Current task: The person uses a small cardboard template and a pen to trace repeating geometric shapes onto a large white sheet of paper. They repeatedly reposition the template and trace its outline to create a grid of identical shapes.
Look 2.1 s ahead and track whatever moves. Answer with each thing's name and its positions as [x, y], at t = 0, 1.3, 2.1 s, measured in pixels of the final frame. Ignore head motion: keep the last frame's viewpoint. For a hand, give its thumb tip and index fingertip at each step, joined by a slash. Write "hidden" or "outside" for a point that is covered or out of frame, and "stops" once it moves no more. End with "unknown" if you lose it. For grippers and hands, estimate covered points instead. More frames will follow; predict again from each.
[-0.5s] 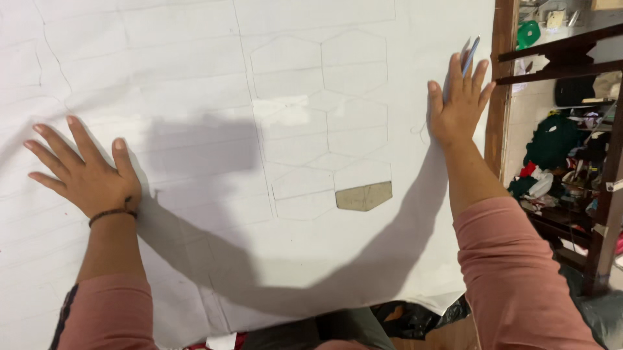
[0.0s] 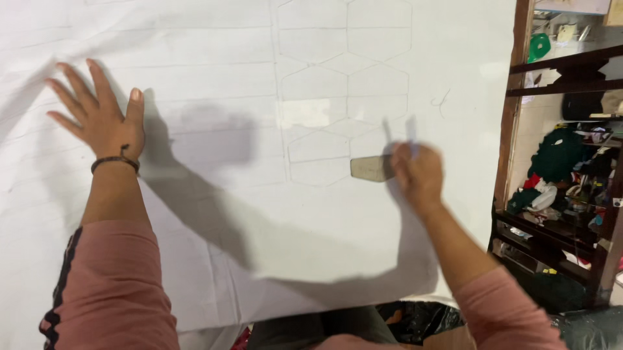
small cardboard template: [376, 168] [288, 206] [281, 200]
blue pen: [413, 141] [430, 273] [263, 222]
large white paper sheet: [263, 141] [209, 178] [186, 185]
left hand: [139, 90]/[87, 59] outside [181, 286]/[179, 257]
right hand: [396, 156]/[396, 151] [398, 286]/[421, 262] [264, 242]/[256, 227]

